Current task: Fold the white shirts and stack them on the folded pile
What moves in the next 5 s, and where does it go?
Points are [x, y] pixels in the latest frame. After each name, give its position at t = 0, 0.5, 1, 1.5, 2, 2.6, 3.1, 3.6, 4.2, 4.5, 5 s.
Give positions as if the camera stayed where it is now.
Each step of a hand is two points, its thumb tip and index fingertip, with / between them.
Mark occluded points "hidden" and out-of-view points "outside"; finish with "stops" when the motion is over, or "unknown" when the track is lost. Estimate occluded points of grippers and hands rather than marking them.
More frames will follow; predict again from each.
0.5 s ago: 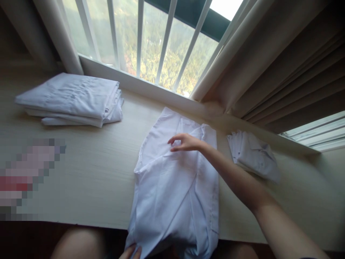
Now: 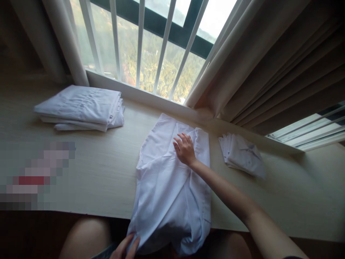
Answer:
white shirt: [172, 181] [173, 183] [174, 182] [181, 187] [185, 188] [184, 184] [185, 182] [187, 183] [193, 192] [193, 199] [193, 210]
right hand: [173, 145]/[172, 139] [176, 148]/[179, 141] [185, 168]/[186, 158] [187, 167]/[187, 158] [193, 168]/[191, 159] [185, 133]/[184, 130] [196, 130]/[198, 125] [209, 171]/[207, 160] [195, 241]/[200, 231] [200, 245]/[195, 237] outside/[201, 256]

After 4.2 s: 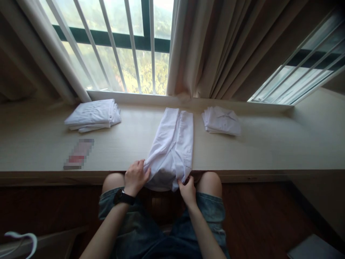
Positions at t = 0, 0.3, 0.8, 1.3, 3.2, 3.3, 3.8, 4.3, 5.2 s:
white shirt: [172, 150] [173, 154] [172, 158] [172, 155] [163, 168] [162, 168] [153, 156] [155, 151] [161, 152]
left hand: [148, 167]/[145, 161] [146, 171]/[144, 170] [150, 184]/[152, 182] [147, 179]/[144, 178] [137, 182]/[140, 176] [136, 181]/[140, 176] [114, 151]/[116, 150] [118, 125]/[119, 127] [149, 160]/[145, 158]
right hand: [179, 179]/[185, 175] [183, 180]/[182, 179] [182, 185]/[182, 184] [188, 170]/[191, 165] [166, 142]/[163, 138] [167, 142]/[163, 137] [173, 142]/[174, 138] [170, 143]/[174, 139] [208, 158]/[209, 153]

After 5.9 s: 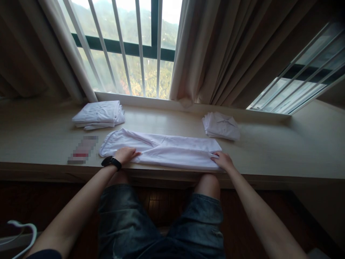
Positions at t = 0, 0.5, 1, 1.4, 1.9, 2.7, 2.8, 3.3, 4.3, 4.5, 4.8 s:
left hand: [141, 153]/[134, 155] [144, 149]/[143, 146] [152, 151]/[152, 143] [131, 147]/[132, 144] [118, 160]/[118, 156] [122, 159]/[124, 159] [122, 159]/[123, 159] [124, 164]/[123, 162] [130, 161]/[128, 162] [129, 159]/[126, 164] [128, 157]/[124, 161]
right hand: [213, 157]/[214, 156] [214, 154]/[215, 148] [200, 155]/[199, 149] [205, 155]/[205, 149] [205, 155]/[205, 150] [205, 155]/[205, 149] [205, 155]/[205, 149] [205, 155]/[205, 150] [152, 153]/[153, 150] [152, 148]/[154, 145] [156, 149]/[160, 147]

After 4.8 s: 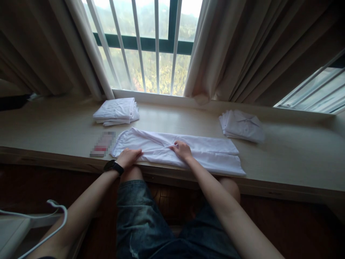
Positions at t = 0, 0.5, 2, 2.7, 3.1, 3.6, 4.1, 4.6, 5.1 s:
left hand: [143, 153]/[139, 157] [164, 153]/[170, 147] [166, 143]/[166, 144] [176, 149]/[177, 143] [176, 149]/[176, 145] [176, 149]/[177, 142] [179, 143]/[178, 138] [160, 127]/[158, 122] [181, 141]/[183, 134]
right hand: [170, 147]/[174, 145] [186, 146]/[184, 142] [221, 151]/[218, 146] [239, 152]/[235, 153] [237, 149]/[238, 150] [231, 153]/[232, 154] [244, 158]/[245, 160] stops

